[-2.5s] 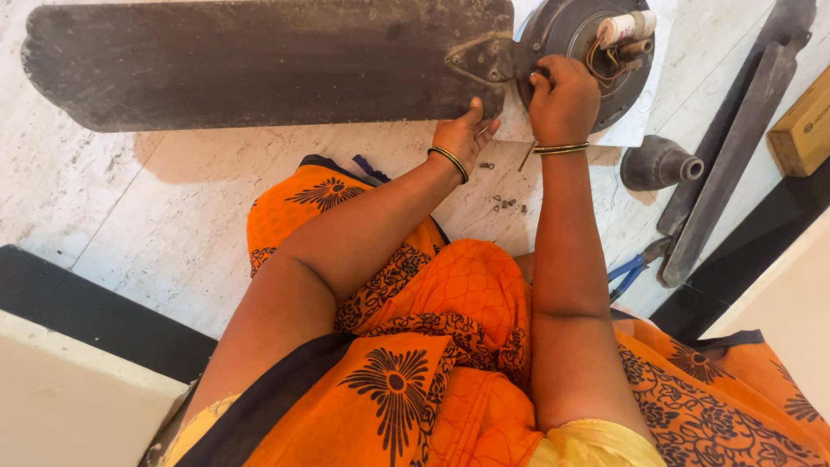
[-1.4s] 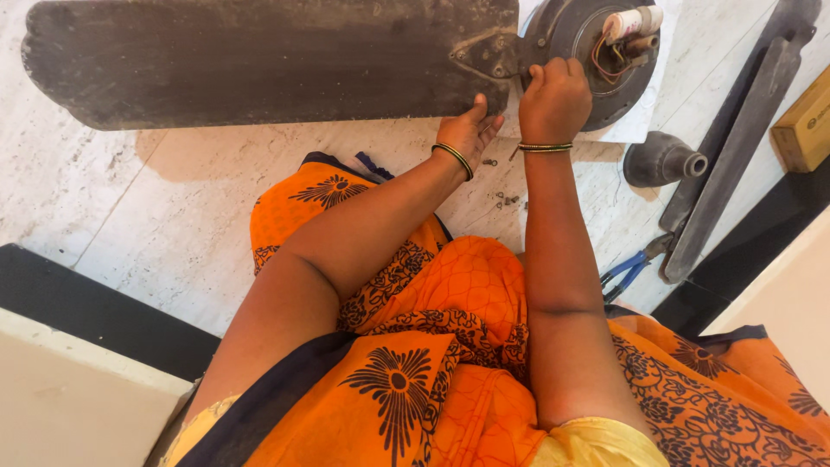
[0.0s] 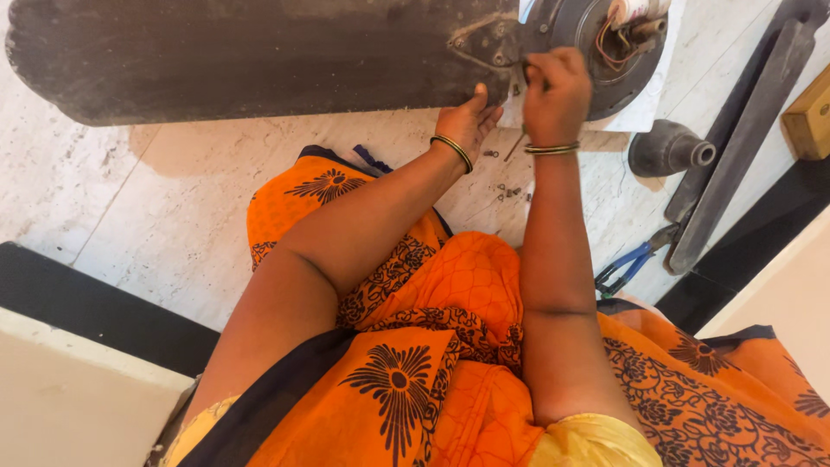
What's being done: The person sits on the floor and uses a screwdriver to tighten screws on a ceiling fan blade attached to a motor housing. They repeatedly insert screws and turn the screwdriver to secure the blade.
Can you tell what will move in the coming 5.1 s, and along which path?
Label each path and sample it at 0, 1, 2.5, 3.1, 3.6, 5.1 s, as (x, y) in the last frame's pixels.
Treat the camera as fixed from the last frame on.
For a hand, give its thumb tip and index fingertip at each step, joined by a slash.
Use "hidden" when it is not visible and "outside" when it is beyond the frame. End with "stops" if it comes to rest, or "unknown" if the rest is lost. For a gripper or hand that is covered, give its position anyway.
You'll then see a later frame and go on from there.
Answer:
left hand: (482, 86)/(487, 96) (495, 115)/(486, 103) (469, 82)/(480, 92) (471, 79)/(480, 97) (470, 79)/(476, 97) (498, 130)/(491, 127)
right hand: (535, 70)/(533, 59) (512, 99)/(513, 90) (550, 56)/(550, 50) (549, 57)/(549, 49) (547, 55)/(548, 50) (532, 45)/(550, 45)

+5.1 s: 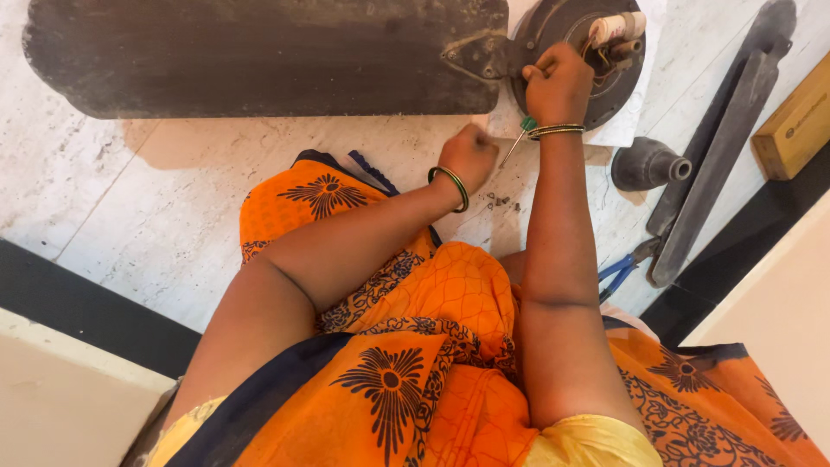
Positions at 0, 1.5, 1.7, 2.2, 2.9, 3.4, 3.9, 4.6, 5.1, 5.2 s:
green-handled screwdriver: (521, 136) (521, 136) (521, 136) (521, 136) (586, 97) (592, 51) (573, 36) (569, 27) stops
left hand: (493, 146)/(486, 143) (526, 72)/(524, 69) stops
right hand: (527, 68)/(544, 68) (530, 69)/(544, 80) (529, 69)/(539, 77) (541, 112)/(544, 123) (588, 122)/(602, 110) (593, 76)/(610, 70) (582, 70)/(589, 60) (582, 68)/(590, 63) (591, 67)/(600, 57) (600, 68)/(606, 60)

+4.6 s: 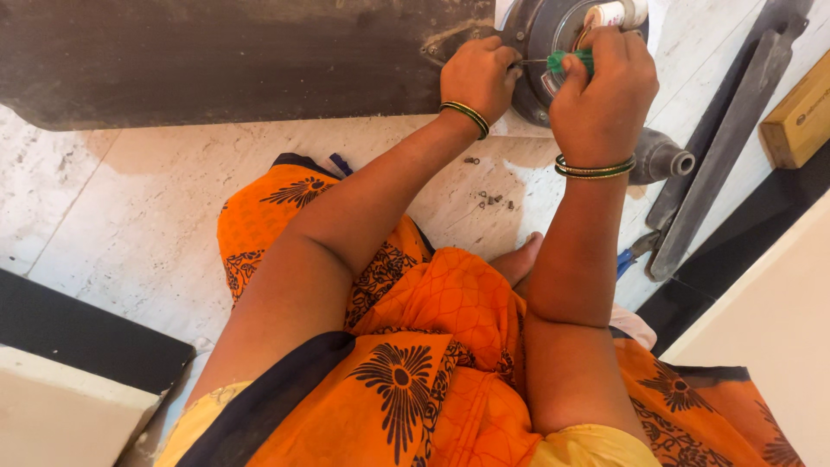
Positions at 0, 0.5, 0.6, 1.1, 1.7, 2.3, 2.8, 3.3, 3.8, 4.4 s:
green-handled screwdriver: (563, 61) (562, 64) (566, 63) (540, 62) (541, 63) (526, 58) (528, 64) (534, 59) (530, 59) (526, 58)
right hand: (575, 63)/(583, 59) (585, 62)/(594, 53) (594, 64)/(600, 55) (568, 64)/(577, 53) (578, 61)/(587, 51) (558, 51)/(573, 50) (568, 53)/(576, 51) (582, 50)/(585, 48) (573, 55)/(579, 48) (574, 53)/(580, 49)

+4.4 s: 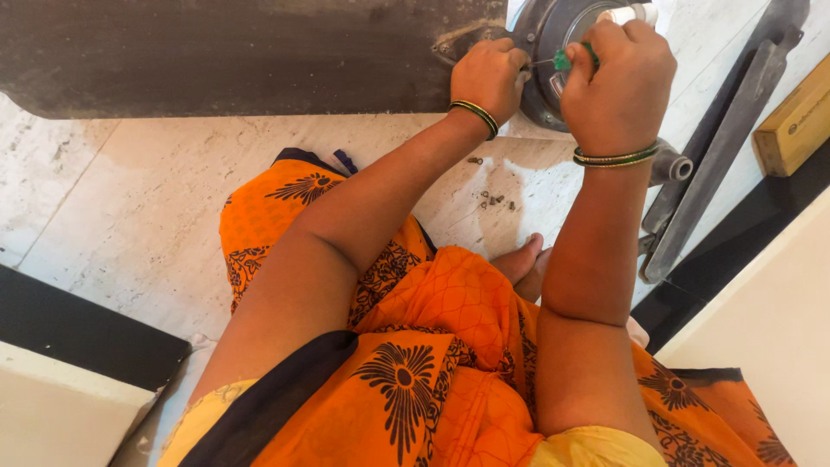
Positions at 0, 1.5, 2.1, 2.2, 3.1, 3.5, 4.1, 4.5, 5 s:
green-handled screwdriver: (563, 60) (546, 57) (550, 59) (549, 61) (545, 56) (580, 49) (531, 175) stops
left hand: (524, 74)/(522, 68) (523, 74)/(519, 68) (522, 73)/(522, 65) (523, 75)/(523, 65) (548, 59)/(556, 39) (525, 60)/(533, 33) (514, 67)/(514, 67) (513, 70)/(513, 64) (448, 119)/(430, 107)
right hand: (581, 56)/(587, 53) (557, 40)/(583, 31) (568, 61)/(568, 49) (564, 63)/(565, 53) (556, 59)/(570, 49) (599, 42)/(612, 44) (548, 79)/(553, 67) (523, 80)/(525, 64) (545, 76)/(547, 72)

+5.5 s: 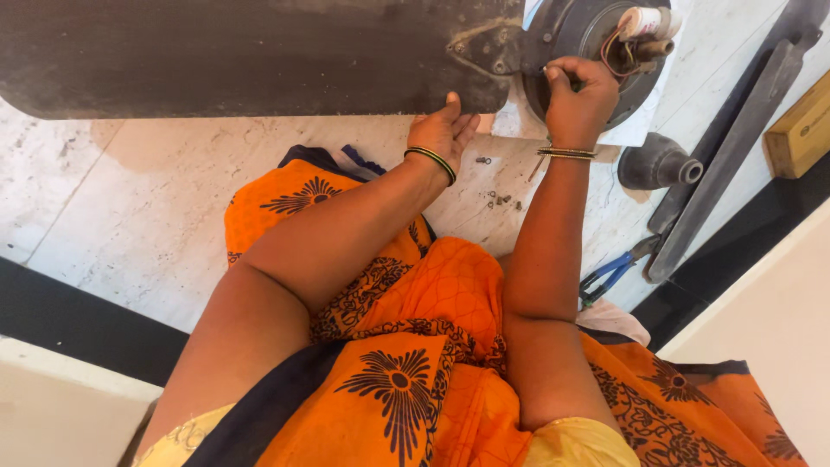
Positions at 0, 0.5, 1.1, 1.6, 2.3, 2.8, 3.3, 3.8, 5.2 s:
left hand: (458, 93)/(451, 104) (462, 94)/(448, 108) (460, 93)/(449, 104) (461, 93)/(455, 101) (466, 93)/(459, 100) (466, 92)/(464, 100) (468, 93)/(463, 100) (466, 93)/(461, 101) (511, 109)/(507, 96)

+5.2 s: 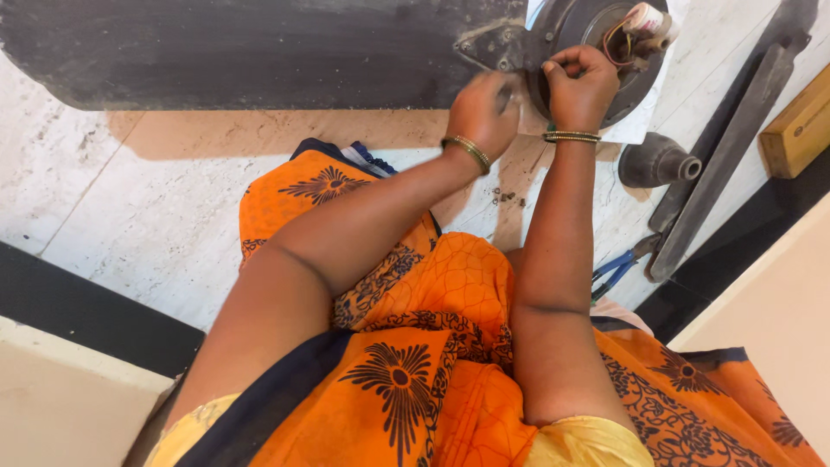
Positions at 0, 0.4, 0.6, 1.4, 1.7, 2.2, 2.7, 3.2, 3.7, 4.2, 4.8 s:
green-handled screwdriver: (545, 145) (545, 145) (545, 145) (545, 145) (545, 145) (566, 104) (618, 57) (613, 45) (608, 41) (610, 41) (568, 47)
left hand: (516, 106)/(512, 92) (538, 72)/(540, 55) (539, 66)/(540, 61) stops
right hand: (548, 64)/(556, 62) (549, 65)/(556, 62) (551, 63)/(558, 61) (553, 55)/(557, 58) (550, 59)/(566, 62) (577, 77)/(593, 51) (640, 45)/(682, 36) (624, 22)/(665, 29) (617, 9)/(649, 15) (622, 11)/(652, 15) outside/(608, 14)

